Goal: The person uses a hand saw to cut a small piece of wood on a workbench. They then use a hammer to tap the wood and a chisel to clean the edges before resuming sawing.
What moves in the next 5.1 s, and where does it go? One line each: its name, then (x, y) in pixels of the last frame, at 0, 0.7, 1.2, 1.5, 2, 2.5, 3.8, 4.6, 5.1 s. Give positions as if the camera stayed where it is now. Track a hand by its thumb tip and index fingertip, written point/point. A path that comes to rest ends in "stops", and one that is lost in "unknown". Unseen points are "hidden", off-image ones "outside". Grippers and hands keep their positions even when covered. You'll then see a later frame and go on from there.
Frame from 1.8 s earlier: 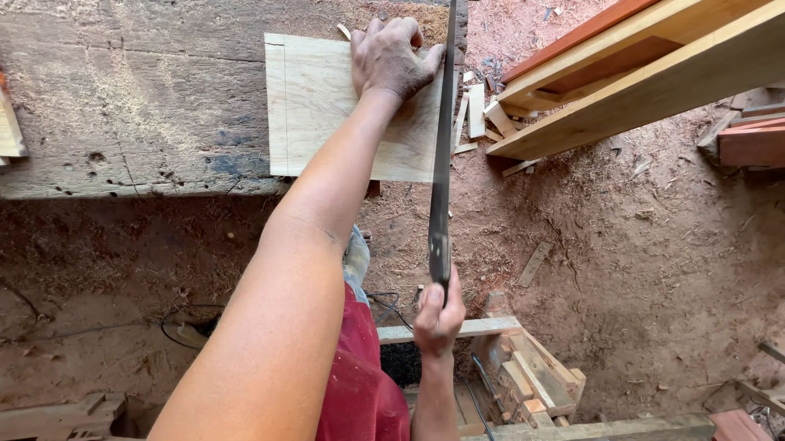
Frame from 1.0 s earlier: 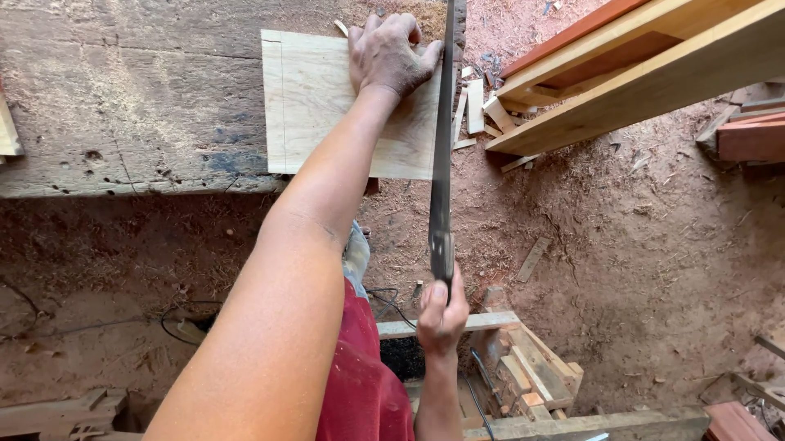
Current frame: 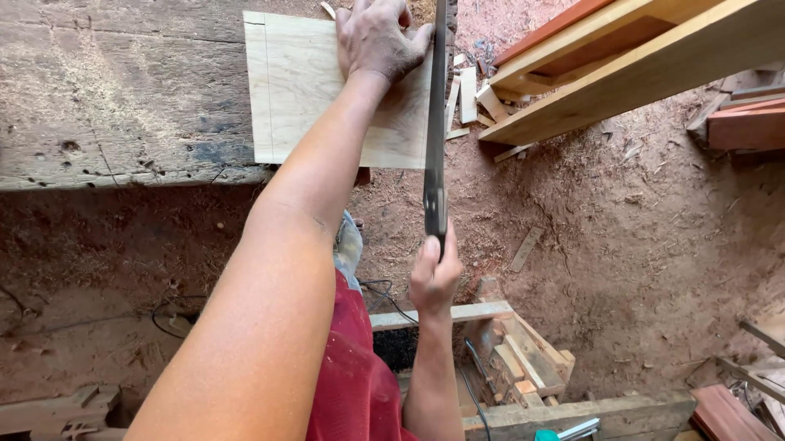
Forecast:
hand saw with dark handle: (435, 125) (439, 110) (446, 99) (449, 103) (447, 100) (446, 122) (440, 130) (443, 96) (443, 106)
pale wooden board with pencil lines: (342, 91) (345, 90) (354, 88) (362, 103) (358, 99) (355, 98) stops
left hand: (429, 27)/(406, 32) (425, 30)/(406, 18) (374, 175)/(405, 101) (386, 176)/(411, 114) (402, 137)/(390, 76) (398, 77)/(374, 36) (376, 62)/(342, 28) stops
right hand: (431, 249)/(445, 222) (436, 221)/(451, 196) (453, 220)/(461, 194) (465, 221)/(468, 198) (458, 226)/(465, 202) (452, 238)/(463, 211) (446, 250)/(447, 222) (447, 195)/(457, 168) (448, 207)/(457, 178)

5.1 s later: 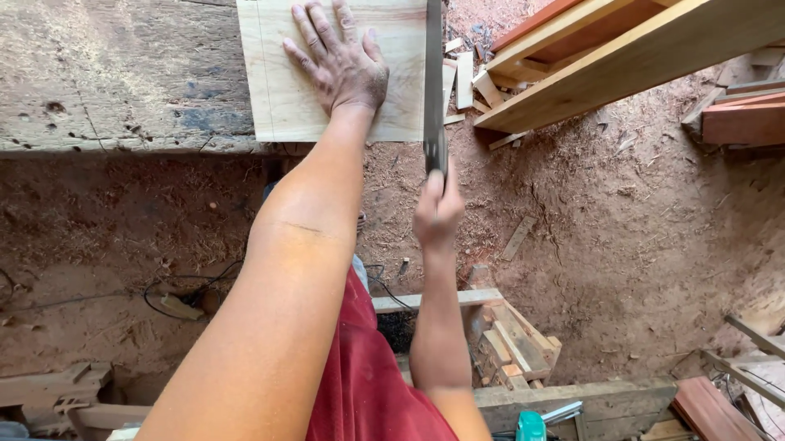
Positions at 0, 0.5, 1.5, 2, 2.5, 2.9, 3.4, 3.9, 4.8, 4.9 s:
hand saw with dark handle: (433, 80) (432, 166) (439, 34) (434, 81) (433, 164) (436, 64) (437, 46) (431, 169) (438, 57) (438, 46)
right hand: (436, 182)/(446, 154) (434, 280)/(445, 252) (439, 128)/(450, 104) (436, 194)/(444, 166) (435, 282)/(444, 255) (439, 162)/(448, 137) (435, 142)/(444, 119) (431, 286)/(441, 258) (435, 154)/(443, 128) (437, 118)/(453, 97)

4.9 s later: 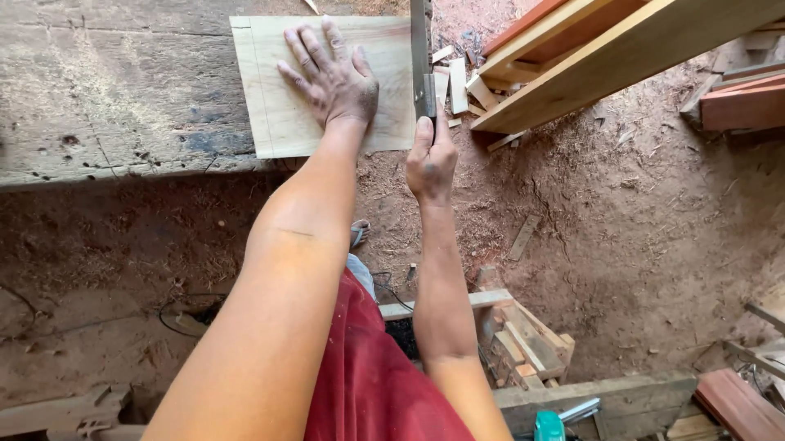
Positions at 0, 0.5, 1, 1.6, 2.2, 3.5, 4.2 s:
hand saw with dark handle: (421, 51) (421, 106) (424, 162) (424, 113) (425, 83) (424, 61) (429, 61)
pale wooden board with pencil lines: (332, 86) (333, 74) (334, 79) (337, 81) (338, 86) (337, 75) (343, 73)
right hand: (424, 120)/(440, 98) (428, 221)/(433, 194) (431, 275)/(439, 247) (429, 217)/(438, 188) (429, 157)/(443, 134) (428, 138)/(436, 113) (434, 133)/(445, 111)

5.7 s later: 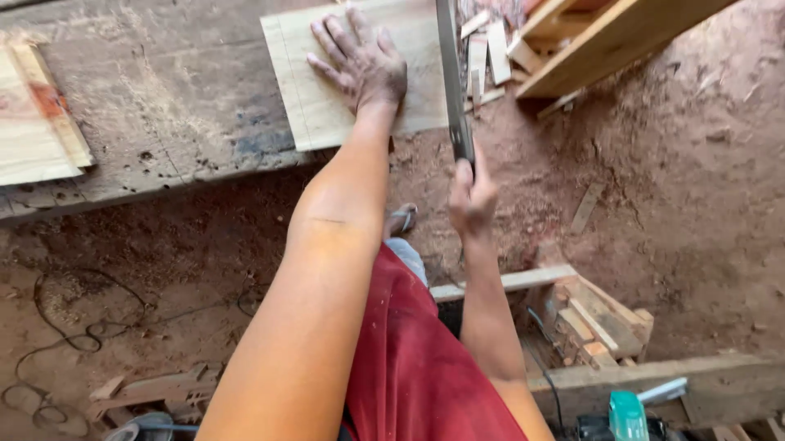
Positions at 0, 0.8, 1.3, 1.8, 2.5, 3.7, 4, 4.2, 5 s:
hand saw with dark handle: (451, 74) (455, 119) (446, 28) (445, 36) (443, 23) (445, 52) (452, 129) (454, 156) (448, 97)
left hand: (382, 35)/(348, 10) (382, 35)/(348, 7) (382, 38)/(348, 13) (401, 39)/(381, 2) (402, 35)/(385, 0) (402, 36)/(384, 3) (403, 37)/(386, 5) (403, 37)/(386, 7) (401, 37)/(388, 22)
right hand: (463, 171)/(467, 141) (468, 229)/(468, 203) (453, 109)/(464, 82) (455, 125)/(464, 103) (455, 125)/(467, 104) (453, 156)/(462, 130) (463, 241)/(470, 213) (462, 264)/(471, 236) (459, 192)/(463, 165)

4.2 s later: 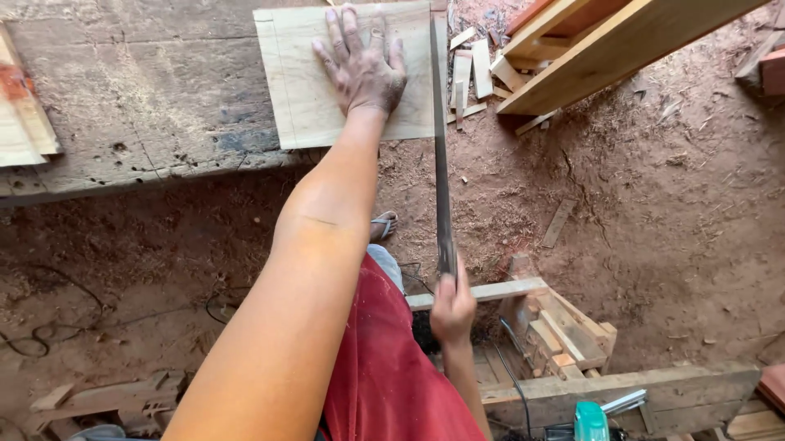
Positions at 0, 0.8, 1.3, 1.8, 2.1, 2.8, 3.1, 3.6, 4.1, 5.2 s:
hand saw with dark handle: (442, 162) (439, 104) (442, 183) (440, 75) (439, 150) (444, 187) (445, 58) (441, 133) (441, 92) (440, 125)
right hand: (447, 268)/(456, 241) (446, 198)/(450, 171) (451, 290)/(460, 264) (444, 144)/(456, 120) (446, 263)/(454, 236) (452, 292)/(460, 267) (446, 147)/(453, 121) (451, 248)/(457, 220) (447, 201)/(454, 174) (446, 229)/(453, 204)

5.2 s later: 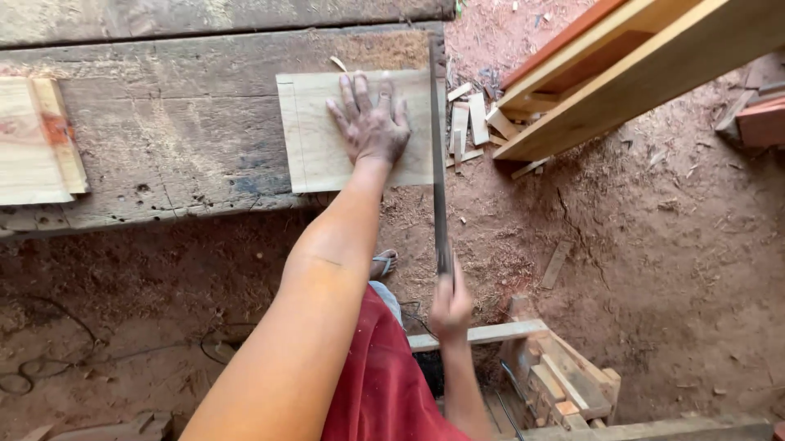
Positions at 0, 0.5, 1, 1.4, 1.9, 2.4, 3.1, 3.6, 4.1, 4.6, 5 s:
hand saw with dark handle: (439, 174) (440, 143) (434, 59) (440, 189) (436, 95) (438, 144) (440, 165) (443, 225) (439, 181) (440, 136) (439, 207)
left hand: (399, 100)/(388, 73) (399, 99)/(386, 69) (398, 98)/(384, 66) (399, 99)/(382, 66) (399, 101)/(385, 72) (400, 102)/(386, 75) (400, 106)/(389, 92) (397, 109)/(381, 88) (393, 114)/(385, 105) (399, 105)/(385, 91) (400, 104)/(388, 80)
right hand: (445, 271)/(452, 247) (444, 248)/(453, 226) (446, 132)/(450, 116) (445, 287)/(455, 263) (446, 155)/(453, 137) (445, 231)/(452, 207) (448, 251)/(452, 227) (451, 329)/(458, 304) (444, 263)/(450, 238) (446, 189)/(451, 167) (449, 301)/(455, 278)

